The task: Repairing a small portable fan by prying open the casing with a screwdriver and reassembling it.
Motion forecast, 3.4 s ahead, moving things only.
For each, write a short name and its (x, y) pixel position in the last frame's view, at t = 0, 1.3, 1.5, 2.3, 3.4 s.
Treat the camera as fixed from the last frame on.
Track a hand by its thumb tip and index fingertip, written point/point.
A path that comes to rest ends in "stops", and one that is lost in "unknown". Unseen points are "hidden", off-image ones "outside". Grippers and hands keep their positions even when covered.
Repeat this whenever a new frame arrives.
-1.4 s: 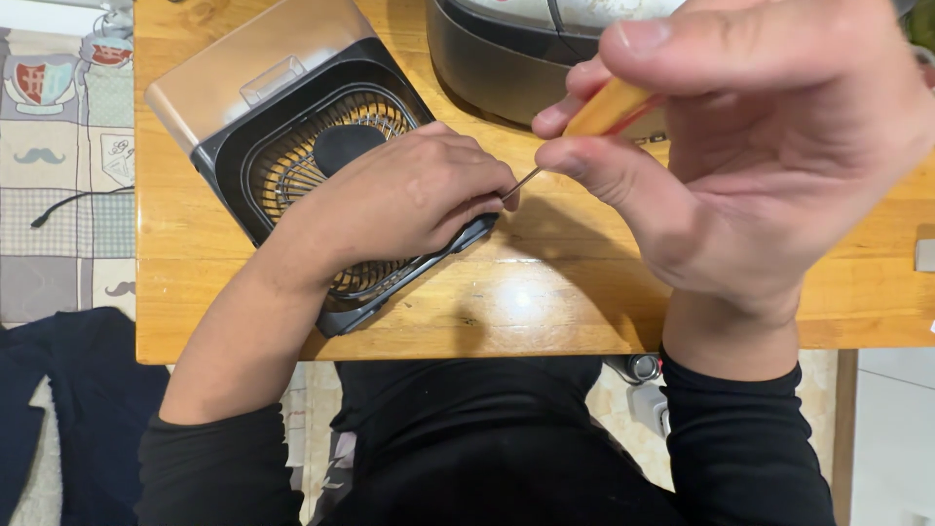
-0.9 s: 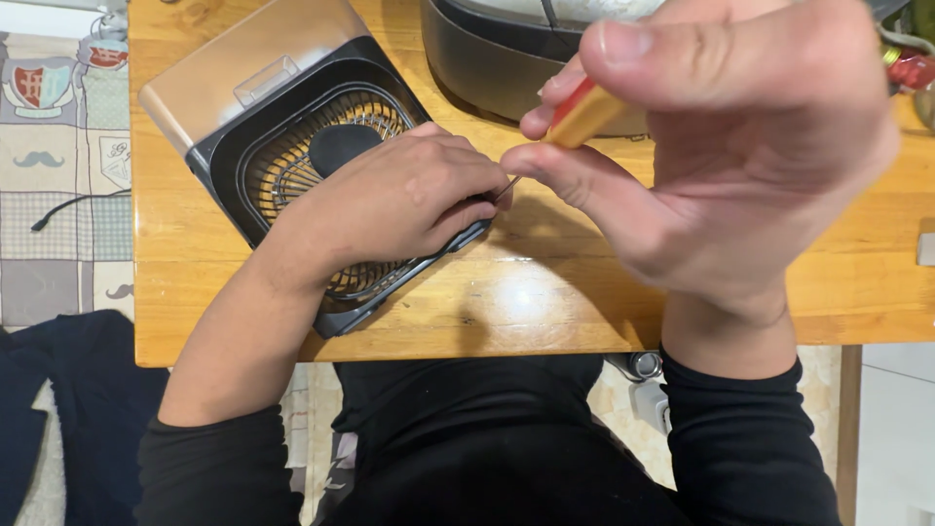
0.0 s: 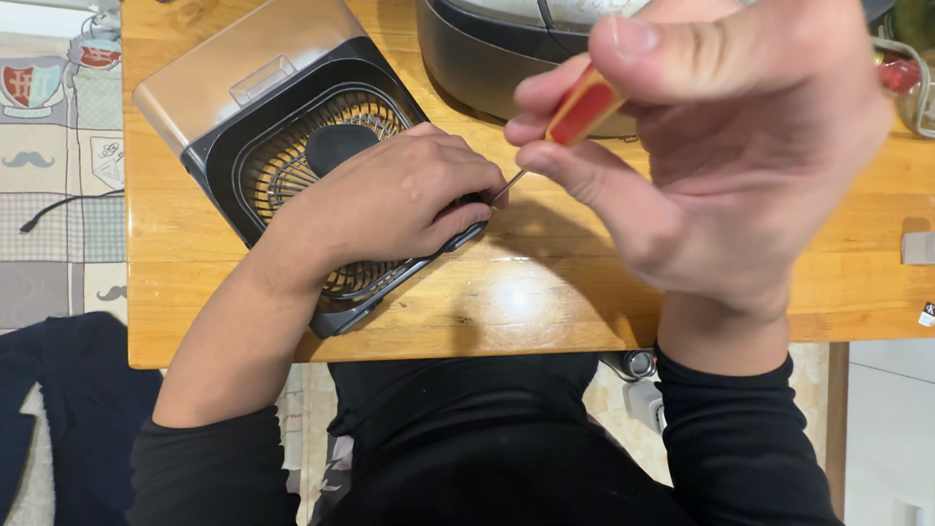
right hand: (511, 139)/(601, 38) (510, 128)/(626, 15) (522, 146)/(641, 41) (513, 124)/(632, 20) (533, 99)/outside

